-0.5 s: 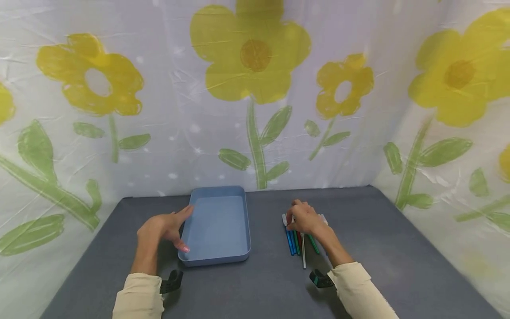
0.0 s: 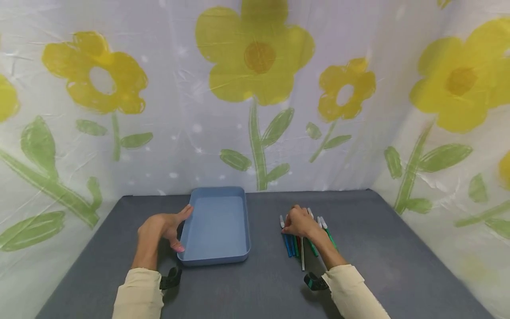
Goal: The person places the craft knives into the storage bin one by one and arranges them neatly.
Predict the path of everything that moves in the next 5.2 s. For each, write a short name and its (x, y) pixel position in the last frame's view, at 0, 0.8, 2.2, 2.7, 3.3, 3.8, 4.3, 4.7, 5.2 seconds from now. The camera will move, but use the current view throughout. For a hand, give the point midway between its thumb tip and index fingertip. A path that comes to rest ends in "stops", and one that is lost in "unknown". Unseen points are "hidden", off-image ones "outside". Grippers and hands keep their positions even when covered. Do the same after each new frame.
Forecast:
blue craft knife: (285, 237) (284, 232) (258, 215) (210, 228) (191, 242) stops
right hand: (280, 231) (280, 226) (253, 210) (205, 222) (189, 234) (186, 236) (187, 236) (189, 234) (219, 216)

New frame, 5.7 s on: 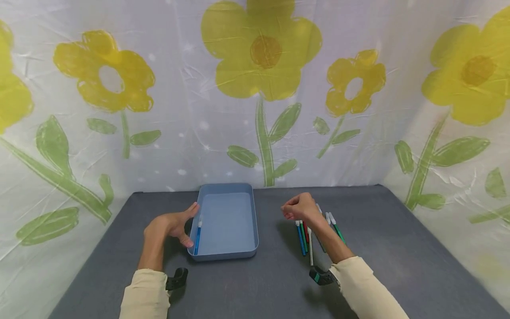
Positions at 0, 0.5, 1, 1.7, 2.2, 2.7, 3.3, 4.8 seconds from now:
light blue craft knife: (300, 235) (300, 235) (299, 235) (296, 232) (294, 227) (282, 219) (258, 217) (202, 237)
right hand: (277, 210) (297, 226) (293, 230) (291, 229) (289, 224) (277, 216) (252, 213) (200, 232)

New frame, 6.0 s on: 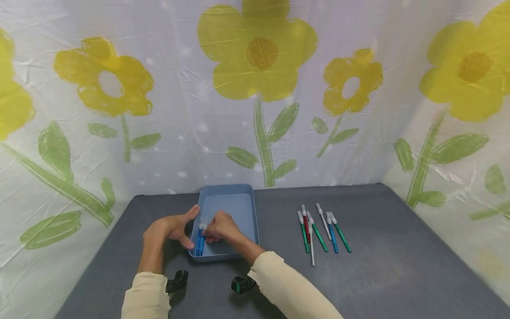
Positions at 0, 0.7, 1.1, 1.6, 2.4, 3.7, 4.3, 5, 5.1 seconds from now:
green craft knife: (304, 232) (304, 232) (304, 232) (304, 232) (302, 232) (297, 227) (284, 223) (241, 224) (234, 226)
right hand: (201, 234) (229, 212) (267, 211) (294, 224) (296, 231) (293, 227) (279, 221) (237, 223) (230, 225)

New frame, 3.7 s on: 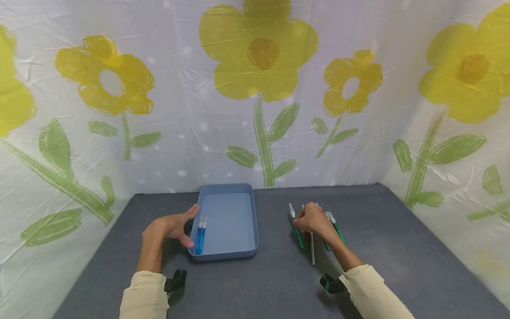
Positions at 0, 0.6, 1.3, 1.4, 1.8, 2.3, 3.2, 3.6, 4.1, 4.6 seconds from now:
green craft knife: (296, 226) (284, 222) (241, 223) (234, 225) (215, 232) (207, 237) stops
right hand: (293, 226) (279, 220) (236, 222) (230, 224) (213, 231) (206, 234) (205, 234) (215, 220) (269, 201) (302, 218)

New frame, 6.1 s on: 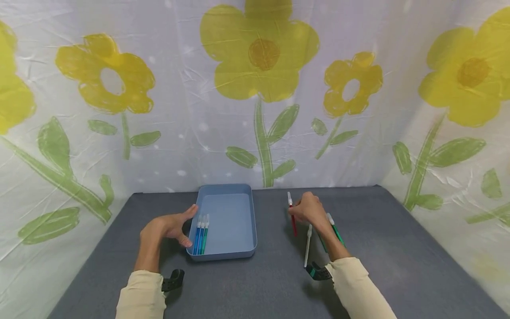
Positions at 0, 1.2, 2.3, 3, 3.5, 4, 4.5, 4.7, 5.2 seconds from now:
red craft knife: (292, 214) (226, 231) (211, 235) stops
right hand: (289, 214) (221, 230) (208, 233) (224, 221) (264, 215) (303, 239) (302, 244) (301, 244) (297, 242)

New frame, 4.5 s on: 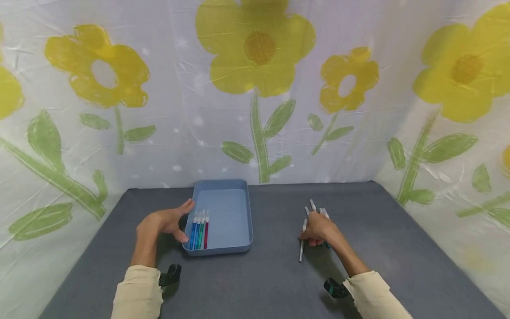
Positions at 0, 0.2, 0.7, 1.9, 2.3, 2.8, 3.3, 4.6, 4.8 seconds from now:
silver craft knife: (303, 240) (302, 240) (298, 237) (253, 214) (236, 214) (220, 223) (214, 229) (210, 230) (210, 230)
right hand: (298, 239) (297, 239) (293, 237) (248, 214) (230, 213) (215, 223) (209, 229) (210, 226) (221, 218)

